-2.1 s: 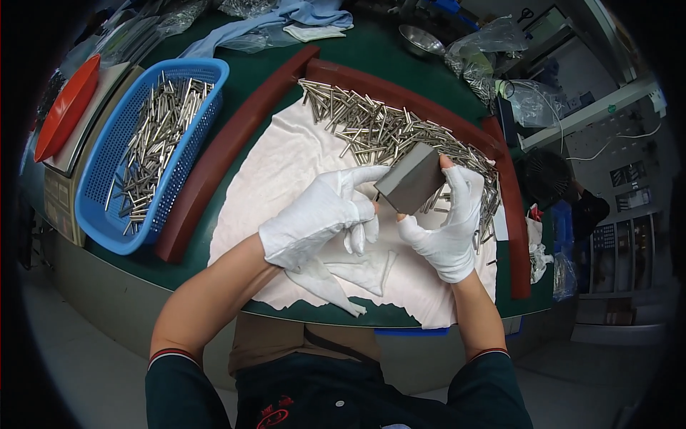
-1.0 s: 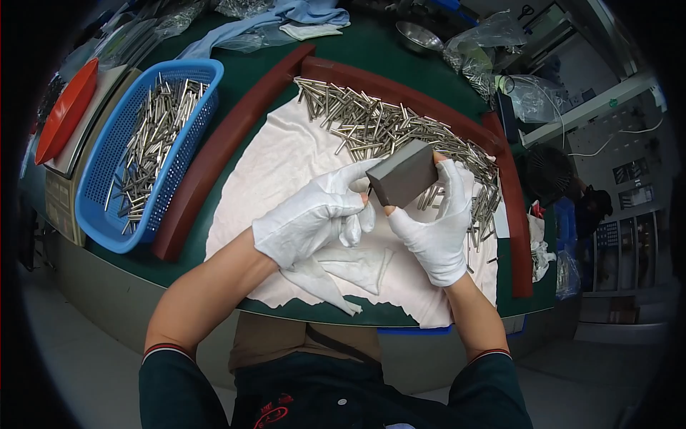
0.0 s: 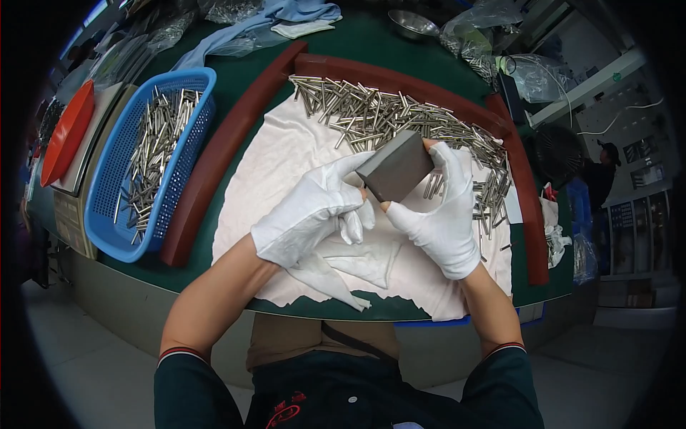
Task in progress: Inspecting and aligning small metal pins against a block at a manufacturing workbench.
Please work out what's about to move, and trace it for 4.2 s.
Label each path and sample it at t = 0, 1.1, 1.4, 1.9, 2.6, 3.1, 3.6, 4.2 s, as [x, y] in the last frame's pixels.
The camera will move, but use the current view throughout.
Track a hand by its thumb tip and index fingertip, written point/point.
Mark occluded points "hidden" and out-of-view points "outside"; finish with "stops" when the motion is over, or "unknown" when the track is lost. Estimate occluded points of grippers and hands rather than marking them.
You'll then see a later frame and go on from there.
gray sanding block: [396, 167] [493, 126] [521, 131] [520, 129] [514, 127] [492, 134] [479, 139] [444, 145]
small metal pin: [364, 186] [286, 153] [146, 137] hidden hidden hidden hidden hidden
small metal pin: hidden hidden hidden hidden hidden [373, 159] [350, 154] [363, 163]
left hand: [359, 201]/[369, 161] [261, 142]/[266, 133] [125, 152]/[128, 142] [225, 112]/[231, 104] [417, 157]/[410, 151] [367, 167]/[370, 163] [343, 163]/[354, 147] [364, 179]/[364, 146]
right hand: [391, 200]/[428, 142] [466, 150]/[531, 131] [486, 143]/[556, 138] [487, 139]/[549, 134] [481, 142]/[542, 130] [462, 157]/[528, 135] [451, 166]/[515, 134] [429, 179]/[477, 129]

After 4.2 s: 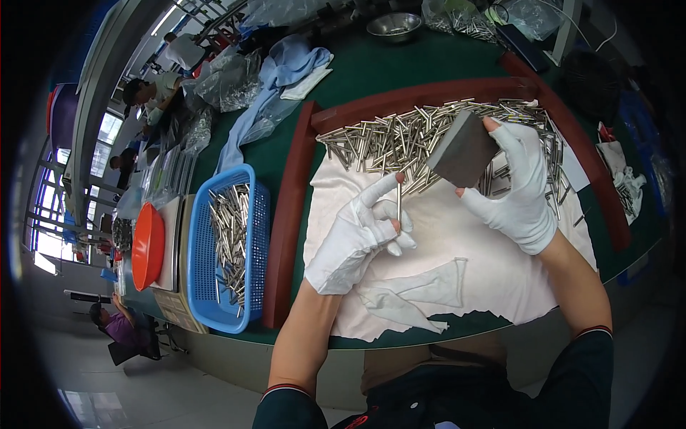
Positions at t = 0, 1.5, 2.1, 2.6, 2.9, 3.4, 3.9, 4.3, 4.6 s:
gray sanding block: [464, 150] [429, 192] [426, 190] [427, 190] [429, 188] [427, 185] [446, 173] [436, 191] [437, 190]
small metal pin: [399, 201] [419, 230] [423, 236] [421, 233] [406, 222] [421, 230] [432, 236] [413, 223] [408, 219]
left hand: [399, 220]/[397, 181] [416, 238]/[421, 206] [421, 245]/[425, 214] [416, 237]/[420, 201] [407, 229]/[413, 189] [409, 232]/[423, 206] [426, 240]/[434, 222] [408, 230]/[423, 189] [407, 228]/[415, 189]
right hand: [468, 187]/[484, 120] [438, 228]/[443, 152] [435, 231]/[446, 153] [436, 230]/[449, 153] [436, 226]/[450, 150] [434, 224]/[450, 151] [441, 220]/[466, 141] [445, 225]/[453, 155] [447, 226]/[452, 154]

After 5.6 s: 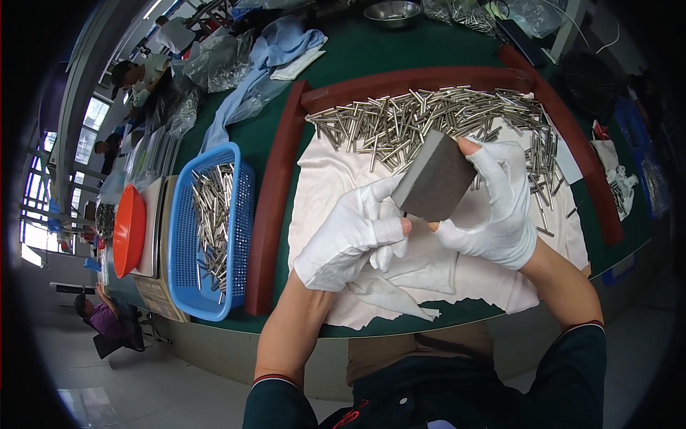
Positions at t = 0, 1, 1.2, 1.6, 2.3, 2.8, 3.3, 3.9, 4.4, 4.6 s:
gray sanding block: [434, 177] [435, 177] [437, 176] [430, 174] [430, 169] [429, 174] [455, 150] [444, 158] [434, 165] [432, 167]
small metal pin: [405, 214] [406, 213] [402, 211] [412, 219] [418, 216] [424, 217] [430, 218] [409, 204] [413, 208] [421, 215]
left hand: [410, 225]/[414, 197] [411, 222]/[415, 192] [412, 226]/[415, 196] [414, 230]/[412, 191] [412, 219]/[421, 192] [407, 219]/[419, 199] [414, 222]/[426, 195] [405, 209]/[411, 169] [412, 211]/[414, 175] [417, 218]/[420, 182]
right hand: [435, 212]/[457, 137] [435, 214]/[457, 138] [433, 213]/[458, 136] [432, 215]/[456, 137] [435, 208]/[459, 130] [433, 210]/[459, 138] [448, 197]/[487, 117] unknown

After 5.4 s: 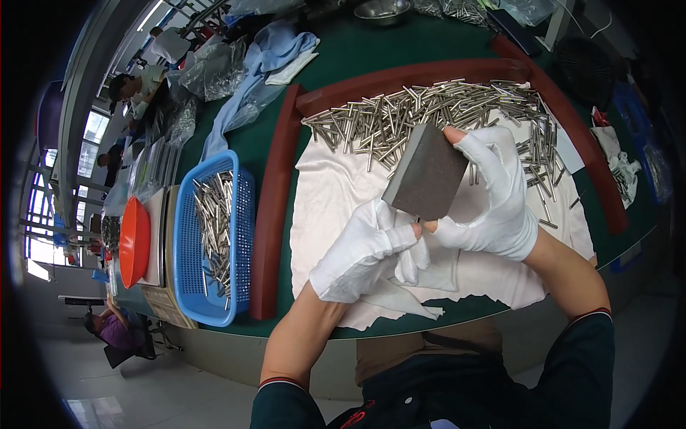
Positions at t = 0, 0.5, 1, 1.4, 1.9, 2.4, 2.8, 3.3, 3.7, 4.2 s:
gray sanding block: [426, 173] [425, 169] [451, 146] [431, 168] [424, 164] [422, 163] [421, 169] [423, 171] [427, 167] [428, 165]
small metal pin: [418, 220] [418, 219] [409, 196] [400, 204] [402, 200] [400, 199] [402, 207] [404, 209] [406, 204] [404, 201]
left hand: [414, 220]/[419, 195] [417, 224]/[419, 188] [403, 219]/[410, 176] [392, 210]/[408, 168] [397, 197]/[399, 165] [394, 198]/[405, 173] [406, 213]/[409, 171] [409, 214]/[409, 177] [409, 214]/[413, 180] [404, 207]/[404, 164]
right hand: [433, 212]/[447, 130] [430, 214]/[446, 129] [451, 190]/[478, 105] [444, 204]/[448, 127] [433, 201]/[445, 127] [431, 200]/[443, 128] [435, 202]/[439, 129] [436, 204]/[439, 136] [434, 207]/[439, 136] [431, 207]/[452, 131]

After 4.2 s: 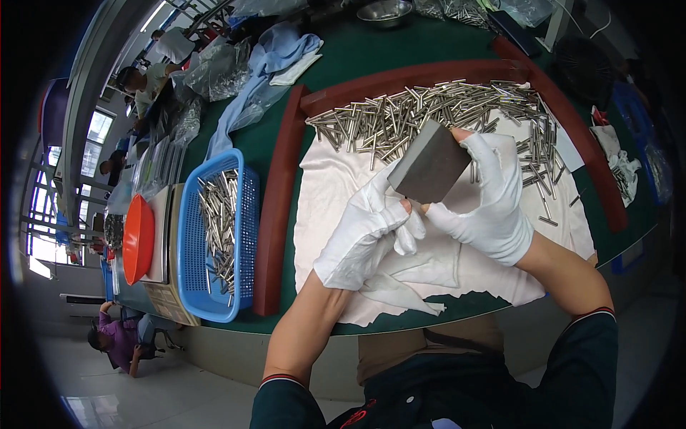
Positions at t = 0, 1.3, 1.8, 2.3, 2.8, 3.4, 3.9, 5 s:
gray sanding block: [430, 163] [467, 110] [506, 76] [508, 71] [512, 70] [509, 70] [497, 83] [481, 107]
small metal pin: [406, 198] [321, 155] hidden hidden hidden hidden hidden hidden
small metal pin: hidden hidden hidden hidden hidden hidden [418, 179] [371, 168]
left hand: [407, 203]/[407, 162] [312, 169]/[311, 162] [204, 228]/[202, 219] [274, 213]/[275, 206] [464, 175]/[453, 170] [460, 168]/[444, 164] [397, 192]/[402, 178] [361, 188]/[369, 157]
right hand: [433, 204]/[453, 129] [467, 145]/[489, 85] [488, 101]/[529, 68] [494, 86]/[527, 70] [492, 87]/[530, 68] [490, 87]/[526, 68] [484, 106]/[517, 75] [475, 139]/[497, 86]

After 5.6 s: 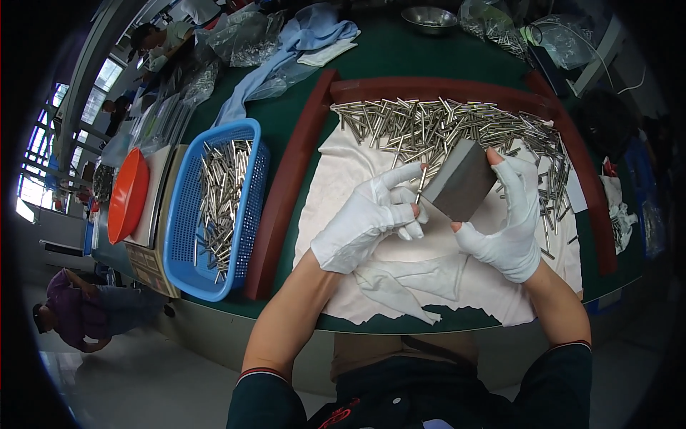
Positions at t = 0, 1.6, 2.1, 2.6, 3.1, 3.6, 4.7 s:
gray sanding block: [460, 181] [499, 169] [497, 164] [482, 169] [484, 160] [455, 185] [452, 183]
small metal pin: [420, 187] [432, 199] [414, 190] [406, 192] [409, 181] [421, 192] [420, 204]
left hand: [418, 210]/[417, 170] [414, 223]/[443, 185] [398, 219]/[431, 175] [392, 218]/[426, 178] [402, 204]/[417, 167] [420, 215]/[428, 177] [419, 220]/[434, 193]
right hand: [461, 219]/[488, 148] [483, 208]/[523, 149] [488, 199]/[520, 148] [473, 210]/[507, 149] [474, 202]/[505, 133] [459, 224]/[477, 149] [444, 223]/[477, 147]

